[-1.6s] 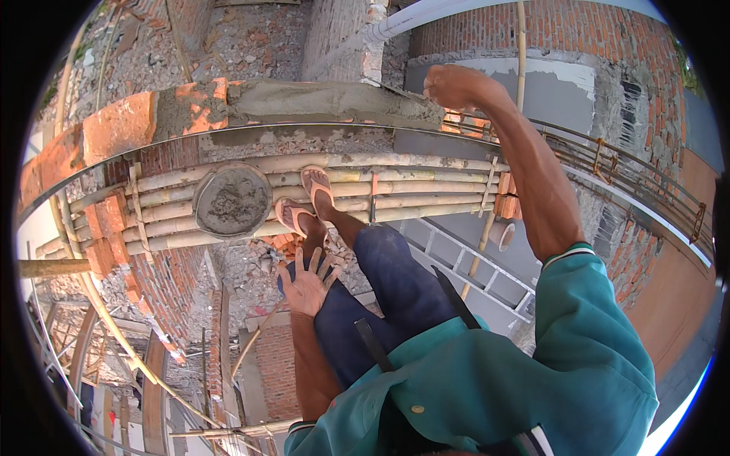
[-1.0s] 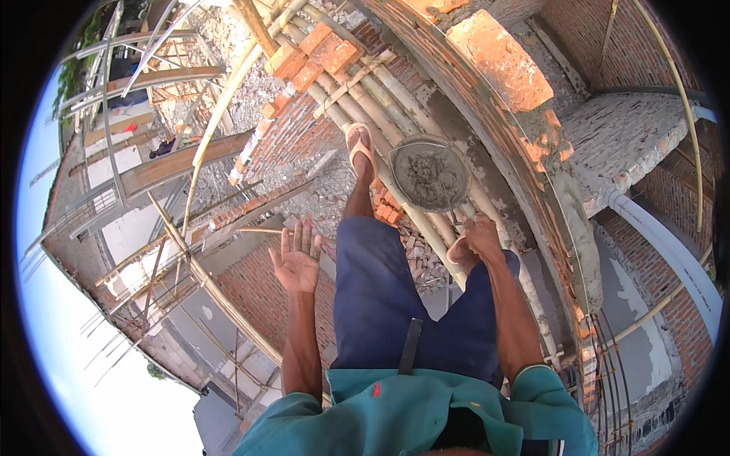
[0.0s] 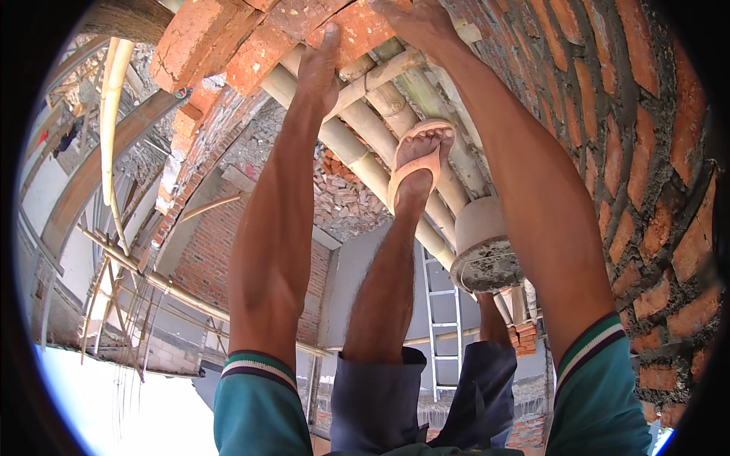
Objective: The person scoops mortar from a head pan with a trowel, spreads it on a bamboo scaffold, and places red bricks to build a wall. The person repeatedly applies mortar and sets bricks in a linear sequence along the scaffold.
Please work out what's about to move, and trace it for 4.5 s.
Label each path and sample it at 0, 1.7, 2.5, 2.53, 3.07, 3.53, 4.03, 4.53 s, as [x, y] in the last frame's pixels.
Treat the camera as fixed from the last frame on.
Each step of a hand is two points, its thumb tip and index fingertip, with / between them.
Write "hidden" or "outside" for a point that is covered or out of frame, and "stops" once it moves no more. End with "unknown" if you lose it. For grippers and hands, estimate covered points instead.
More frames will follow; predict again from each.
dull red brick: [354, 28] [557, 394] [614, 366] [615, 366] [616, 359] [615, 377] stops
orange-red brick with pale flecks: hidden [526, 325] [487, 403] [489, 404] [505, 403] [497, 397] [521, 410] [537, 403]
chipped red brick: hidden [525, 308] [486, 403] [488, 404] [502, 401] [497, 393] [521, 393] [544, 384]
left hand: [339, 26]/[342, 29] [512, 350]/[495, 302] [480, 428]/[470, 404] [482, 429]/[471, 405] [494, 427]/[487, 398] [488, 421]/[480, 391] [507, 410]/[520, 392] [543, 384]/[548, 378]
right hand: [379, 11]/outside [542, 419]/[555, 376] [596, 359]/[627, 353] [596, 359]/[628, 353] [597, 355]/[632, 347] [598, 398]/[626, 387] [515, 422]/[534, 418] [522, 407]/[545, 401]

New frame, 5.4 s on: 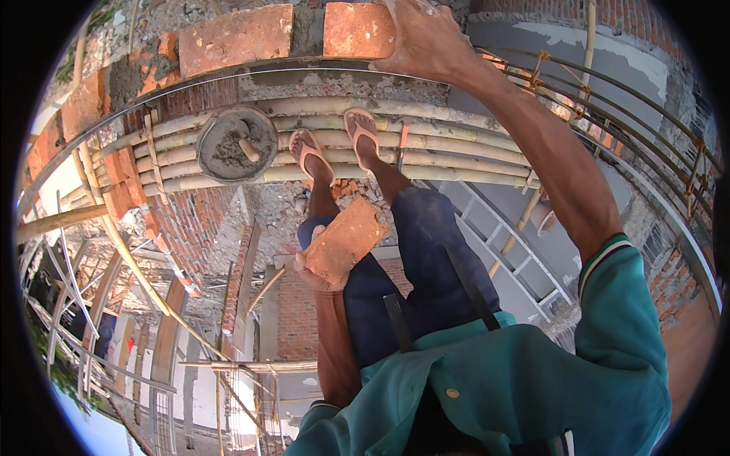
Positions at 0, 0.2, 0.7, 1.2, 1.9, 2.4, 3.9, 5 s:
claw hammer with orange handle: [403, 140] [403, 140] [403, 140] [403, 140] [403, 140] [403, 140] [407, 171] [456, 191]
orange-red brick with pale flecks: [371, 31] [361, 32] [373, 35] [373, 35] [356, 39] [559, 161] stops
chipped red brick: [343, 241] [344, 238] [346, 235] [416, 187] [362, 140] [386, 177] [421, 131] [411, 138]
left hand: [289, 255]/[320, 228] [290, 250]/[322, 224] [291, 244]/[324, 218] [326, 114]/[303, 83] [343, 46]/[352, 14] [355, 147]/[344, 119] [429, 127]/[424, 118] [419, 120]/[416, 127]
right hand: [373, 63]/[398, 10] [358, 61]/[380, 4] [405, 71]/[428, 9] [406, 225]/[427, 174] [359, 190]/[377, 131] [380, 214]/[392, 165] [382, 173]/[370, 177] [423, 185]/[406, 186]

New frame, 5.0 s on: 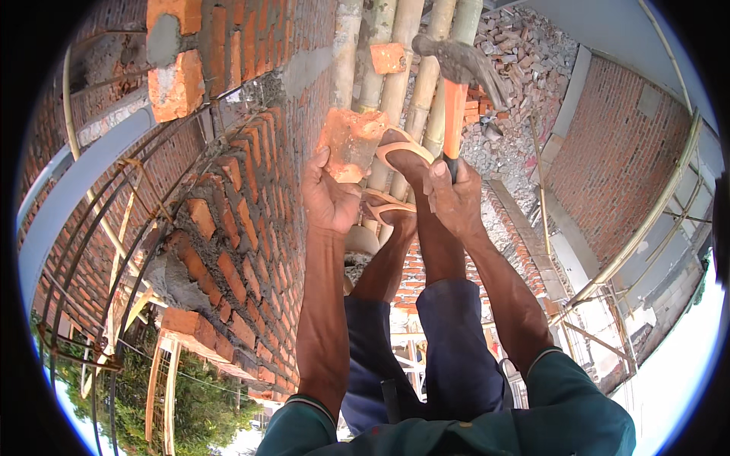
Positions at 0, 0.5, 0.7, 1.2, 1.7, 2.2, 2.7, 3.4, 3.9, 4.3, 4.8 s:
claw hammer with orange handle: [455, 105] [561, 149] [601, 303] [518, 323] [513, 248] [554, 281] [554, 364] [429, 376] [445, 322] [436, 320] [382, 395]
chipped red brick: [350, 144] [396, 135] [403, 171] [386, 209] [417, 283] [468, 320] [407, 375] [164, 411] [155, 268] [162, 261] [166, 264]
left hand: [312, 142]/[335, 127] [341, 106]/[367, 97] [347, 138]/[391, 128] [345, 194]/[391, 184] [382, 280]/[417, 288] [447, 310]/[480, 317] [398, 404]/[372, 362] [203, 402]/[152, 378] [190, 270]/[139, 251] [201, 266]/[144, 246] [175, 276]/[158, 244]
right hand: [430, 156]/[430, 172] [528, 168]/[518, 187] [561, 278]/[530, 266] [517, 318]/[510, 291] [503, 286]/[506, 281] [538, 296]/[517, 299] [453, 402]/[503, 358] [428, 367]/[439, 356] [441, 325]/[451, 319] [433, 321]/[442, 318] [407, 395]/[413, 368]

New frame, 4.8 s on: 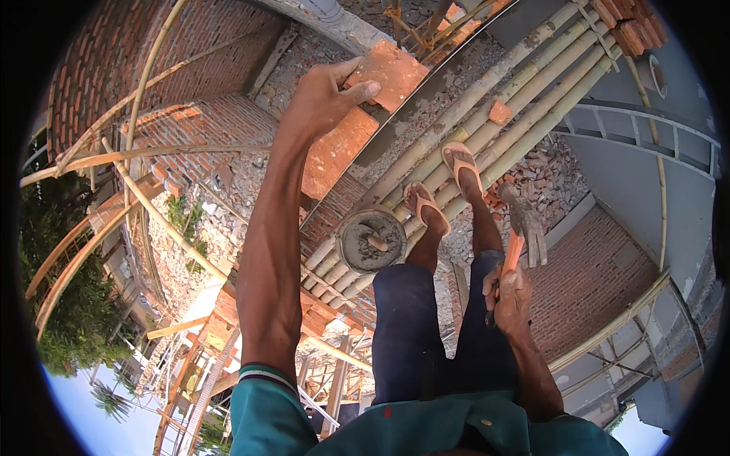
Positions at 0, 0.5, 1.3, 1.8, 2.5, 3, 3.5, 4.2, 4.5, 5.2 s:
steel trowel with wooden handle: [374, 241] [374, 241] [374, 241] [374, 241] [374, 241] [374, 241] [362, 243] [225, 111] [352, 39] [279, 133]
claw hammer with orange handle: [514, 249] [449, 125] [541, 188] [541, 113] [524, 119] stops
left hand: [377, 88]/[361, 63] [386, 91]/[374, 68] [352, 78]/[325, 54] [381, 299]/[395, 252] [426, 289]/[432, 259] [443, 300]/[442, 271] [421, 306]/[421, 284] [409, 303]/[411, 283] [416, 303]/[419, 285] [415, 299]/[416, 279]
right hand: [512, 270]/[492, 274] [455, 161]/[432, 185] [534, 203]/[521, 212] [542, 129]/[544, 127] [498, 214]/[497, 202] [415, 221]/[420, 203] [405, 254]/[409, 242] [284, 82]/[281, 63] [371, 10]/[378, 5] [306, 95]/[313, 83]

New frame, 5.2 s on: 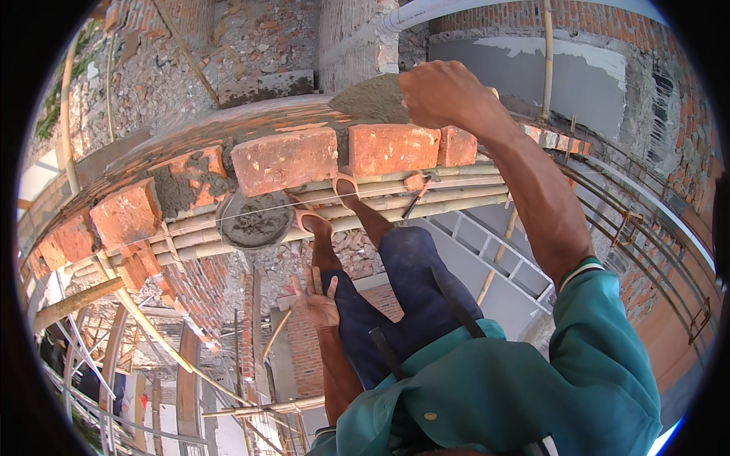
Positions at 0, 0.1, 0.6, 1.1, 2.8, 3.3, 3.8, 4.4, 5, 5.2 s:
steel trowel with wooden handle: [379, 99] [369, 100] [311, 104] [259, 111] [265, 196] [269, 224] [274, 234] [287, 184] [291, 85] [282, 97]
left hand: [296, 293]/[292, 274] [297, 293]/[293, 274] [303, 292]/[298, 273] [310, 286]/[305, 264] [281, 277]/[285, 268] [318, 255]/[325, 246] [316, 260]/[319, 255] [209, 240]/[192, 207] [218, 229]/[208, 197] [225, 224]/[219, 184]
right hand: [421, 103]/[425, 99] [412, 100]/[415, 95] [344, 93]/[362, 85] [290, 87]/[314, 73] [301, 193]/[294, 185] [280, 221]/[294, 217] [296, 227]/[305, 220] [357, 222]/[385, 217] [385, 123]/[386, 99] [374, 106]/[360, 85]

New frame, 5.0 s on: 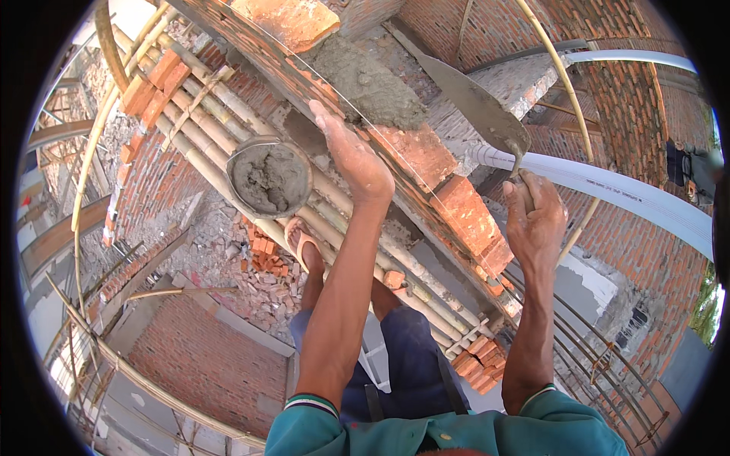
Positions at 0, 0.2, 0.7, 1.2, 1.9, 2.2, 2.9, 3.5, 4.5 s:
steel trowel with wooden handle: [481, 111] [466, 111] [438, 94] [474, 83] [425, 138] [469, 136] [458, 175] [410, 174] [287, 153]
left hand: [321, 119]/[316, 102] [334, 122]/[334, 106] [331, 123]/[334, 104] [323, 114]/[328, 97] [302, 81]/[287, 63] [274, 88]/[254, 74] [272, 328]/[292, 300] [273, 316]/[294, 291] [290, 274]/[307, 261]
right hand: [512, 184]/[521, 173] [516, 169]/[521, 151] [528, 125]/[515, 106] [551, 152]/[559, 160] [478, 179]/[488, 186] [509, 152]/[499, 172] [484, 250]/[487, 260] [395, 223]/[396, 230] [303, 174]/[308, 171]

